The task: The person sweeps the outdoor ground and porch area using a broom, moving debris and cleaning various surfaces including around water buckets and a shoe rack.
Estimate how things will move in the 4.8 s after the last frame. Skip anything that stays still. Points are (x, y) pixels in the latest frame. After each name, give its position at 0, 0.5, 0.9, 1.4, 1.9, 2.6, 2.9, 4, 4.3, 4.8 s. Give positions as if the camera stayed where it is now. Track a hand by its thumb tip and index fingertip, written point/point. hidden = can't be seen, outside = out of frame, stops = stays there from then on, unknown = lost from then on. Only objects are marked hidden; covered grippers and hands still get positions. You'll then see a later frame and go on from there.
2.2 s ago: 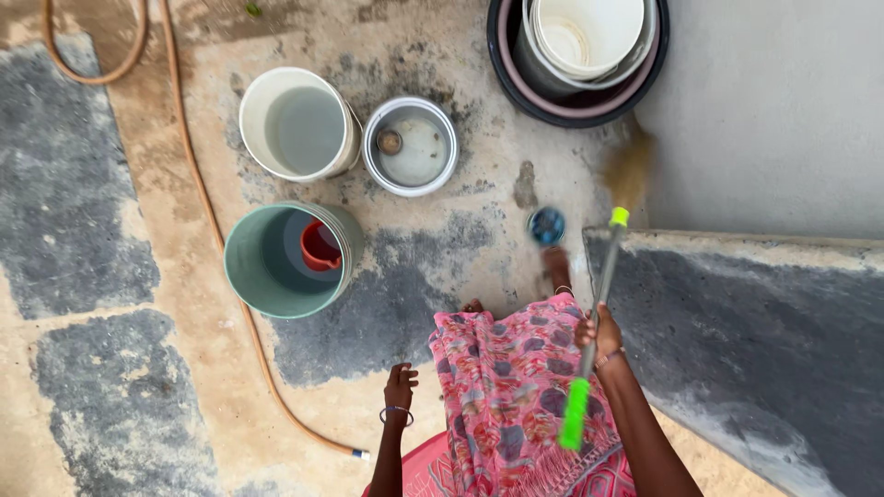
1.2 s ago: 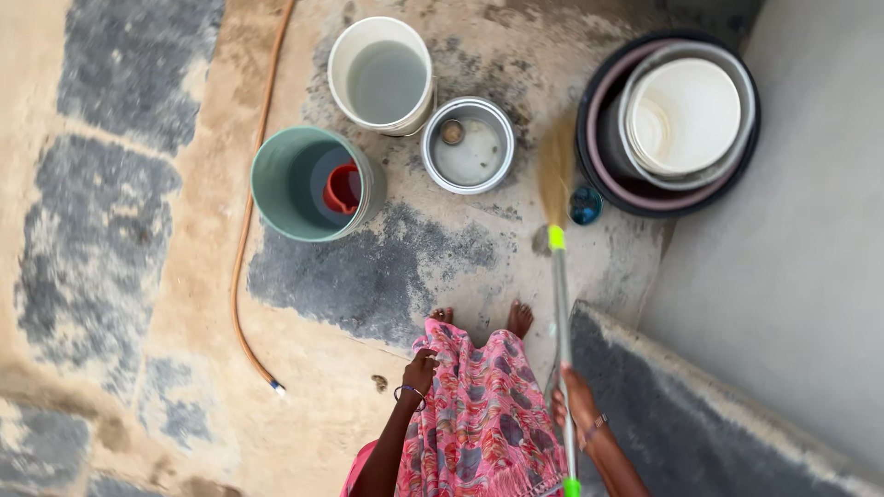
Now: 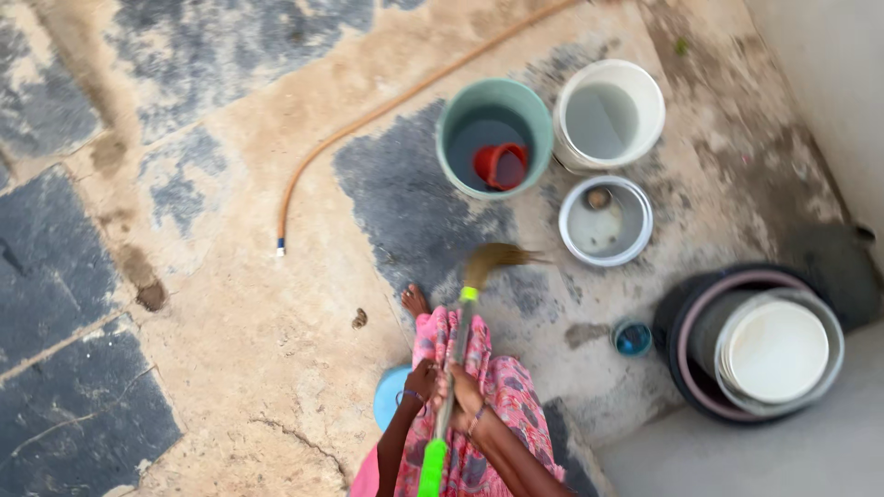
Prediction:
grass broom with metal handle and green grip: (460, 340) (376, 244) (411, 195) (352, 112) (272, 134) (270, 135) (276, 104) outside outside outside
orange water hose: (463, 62) (463, 62) (463, 62) (463, 62) (463, 62) (461, 114) (450, 92) outside outside outside
left hand: (441, 361)/(440, 353) (348, 356)/(352, 350) (382, 322)/(386, 319) (437, 212)/(444, 217) (316, 123)/(322, 127) (314, 133)/(318, 136) (320, 108)/(323, 111) outside outside outside
right hand: (460, 354)/(453, 370) (416, 328)/(421, 341) (429, 266)/(434, 279) (423, 165)/(433, 166) (382, 118)/(387, 123) (409, 123)/(408, 122) (396, 96)/(397, 94) outside outside outside

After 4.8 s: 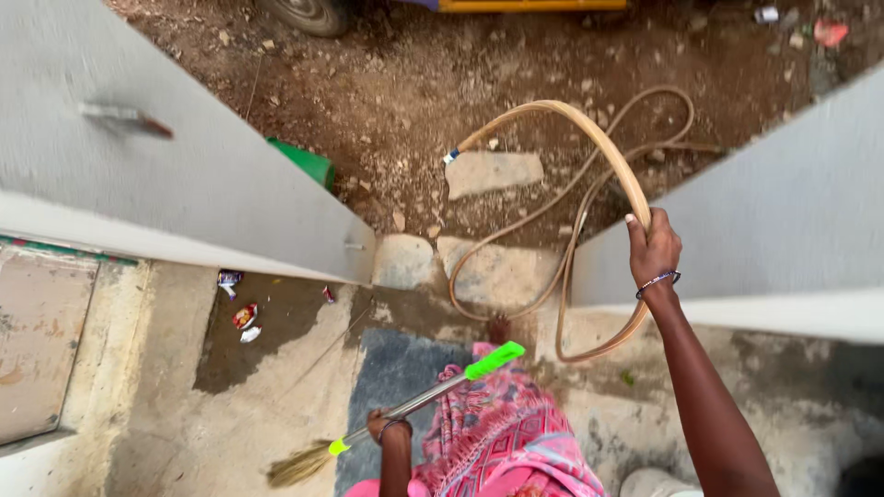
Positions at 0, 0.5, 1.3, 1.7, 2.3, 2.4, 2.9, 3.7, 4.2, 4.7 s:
grass broom with metal handle and green grip: (387, 418) (347, 391) (365, 376) (391, 371) (372, 410) (377, 425) (387, 474) outside outside outside
orange water hose: (594, 304) (575, 250) (427, 145) (440, 229) (440, 229) (440, 229) hidden hidden hidden hidden
left hand: (369, 402)/(372, 408) (342, 379)/(350, 381) (354, 360)/(361, 360) (379, 355)/(388, 355) (390, 371)/(402, 370) (389, 395)/(401, 391) outside outside outside outside
right hand: (630, 212)/(639, 218) (611, 112)/(625, 118) outside (397, 185)/(392, 184) (484, 333)/(469, 330) (481, 350)/(478, 346) (399, 479)/(407, 478) outside outside outside

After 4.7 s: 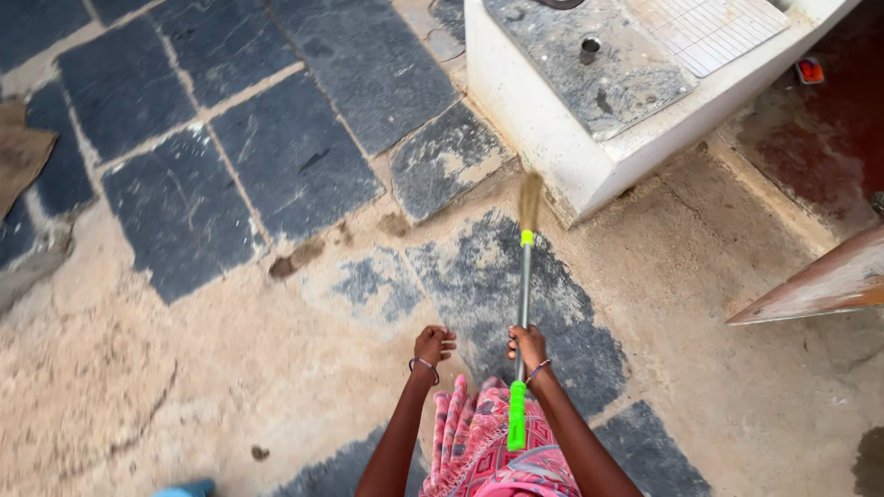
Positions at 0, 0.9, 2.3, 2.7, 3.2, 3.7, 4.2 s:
grass broom with metal handle and green grip: (525, 297) (482, 200) (605, 247) (635, 228) (666, 196) (680, 201) (648, 269)
left hand: (446, 327)/(449, 328) (424, 201)/(428, 203) (604, 186)/(609, 185) (630, 174)/(636, 167) (630, 171)/(643, 165) stops
right hand: (511, 324)/(513, 328) (464, 215)/(476, 217) (556, 259)/(556, 257) (583, 236)/(583, 236) (632, 211)/(631, 211) (640, 210)/(636, 212) (592, 245)/(590, 245)

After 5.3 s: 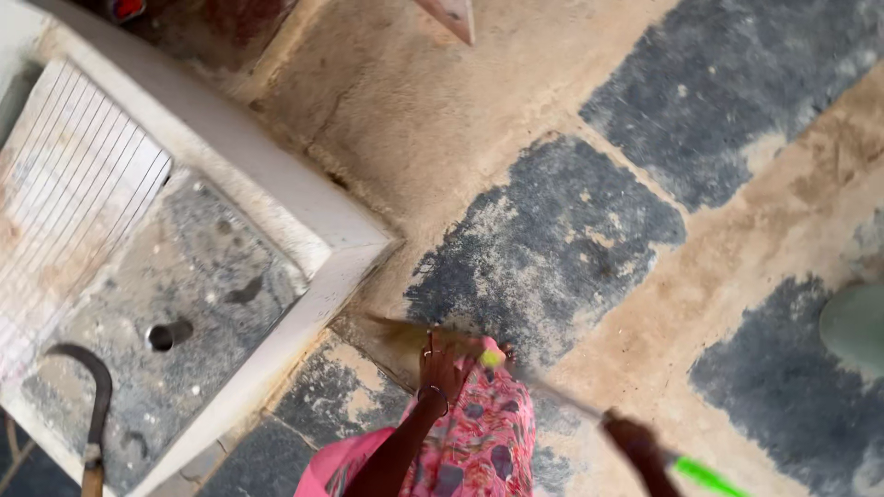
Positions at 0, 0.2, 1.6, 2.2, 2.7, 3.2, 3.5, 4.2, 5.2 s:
grass broom with metal handle and green grip: (536, 381) (654, 300) (459, 335) (572, 386) (644, 192) (553, 300) (654, 264) (632, 260) (673, 420)
left hand: (457, 362)/(451, 336) (451, 364)/(448, 340) (439, 234)/(447, 218) (501, 221)/(506, 215) (524, 137)/(530, 129) (515, 189)/(518, 185) (514, 187)/(516, 183) (540, 229)/(541, 226) (633, 299)/(635, 297)
right hand: (602, 433)/(615, 419) (673, 359)/(696, 374) (426, 307)/(426, 304) (490, 324)/(493, 327) (553, 233)/(551, 234) (500, 273)/(499, 274) (543, 309)/(540, 311) (558, 297)/(566, 299) (573, 446)/(581, 447)

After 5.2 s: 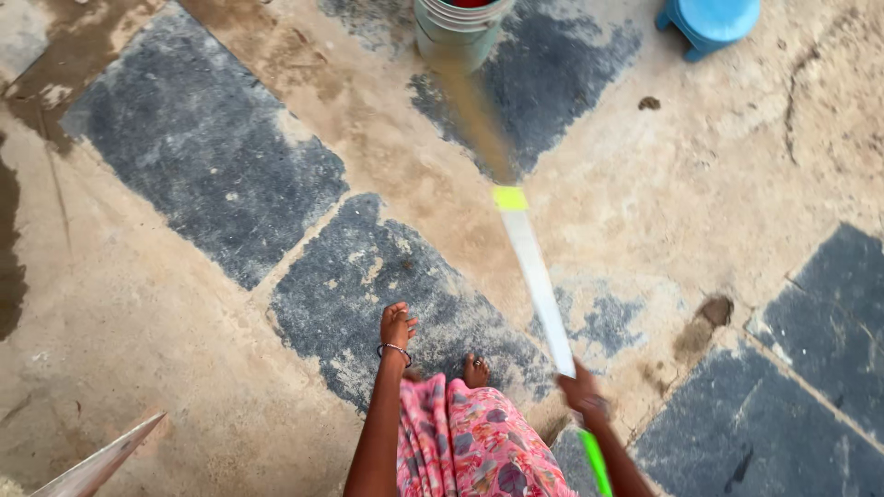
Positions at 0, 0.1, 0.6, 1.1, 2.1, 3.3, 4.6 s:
grass broom with metal handle and green grip: (529, 260) (604, 268) (549, 231) (493, 198) (316, 113) outside outside
left hand: (404, 305)/(405, 298) (401, 294)/(402, 288) (354, 263)/(356, 260) (316, 229)/(319, 226) (230, 251)/(235, 247) (245, 99)/(251, 96) outside
right hand: (554, 370)/(558, 355) (586, 365)/(590, 360) (550, 327)/(568, 315) (518, 269)/(527, 266) (313, 174)/(316, 174) (291, 26)/(291, 24) outside

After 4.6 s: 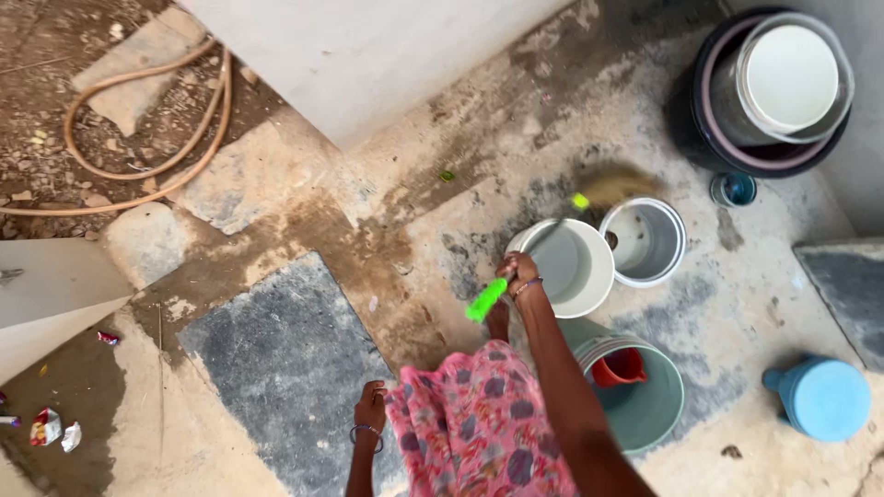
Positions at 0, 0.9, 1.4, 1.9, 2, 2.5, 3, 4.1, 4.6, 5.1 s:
grass broom with metal handle and green grip: (550, 228) (593, 221) (550, 259) (476, 290) (481, 298) (468, 328) (539, 205) (469, 300) (385, 326) (412, 305)
left hand: (379, 387)/(383, 376) (434, 331)/(434, 325) (442, 353)/(442, 344) (414, 414)/(413, 405) (408, 422)/(408, 413) (409, 434)/(409, 425) (414, 403)/(414, 398) (406, 419)/(402, 410) (409, 453)/(406, 443) (348, 411)/(347, 405)
right hand: (512, 263)/(514, 272) (659, 327)/(661, 301) (627, 349)/(625, 321) (505, 360)/(498, 351) (525, 386)/(521, 377) (491, 403)/(492, 401) (545, 267)/(547, 271) (533, 408)/(537, 401) (432, 387)/(433, 391) (438, 354)/(442, 356)

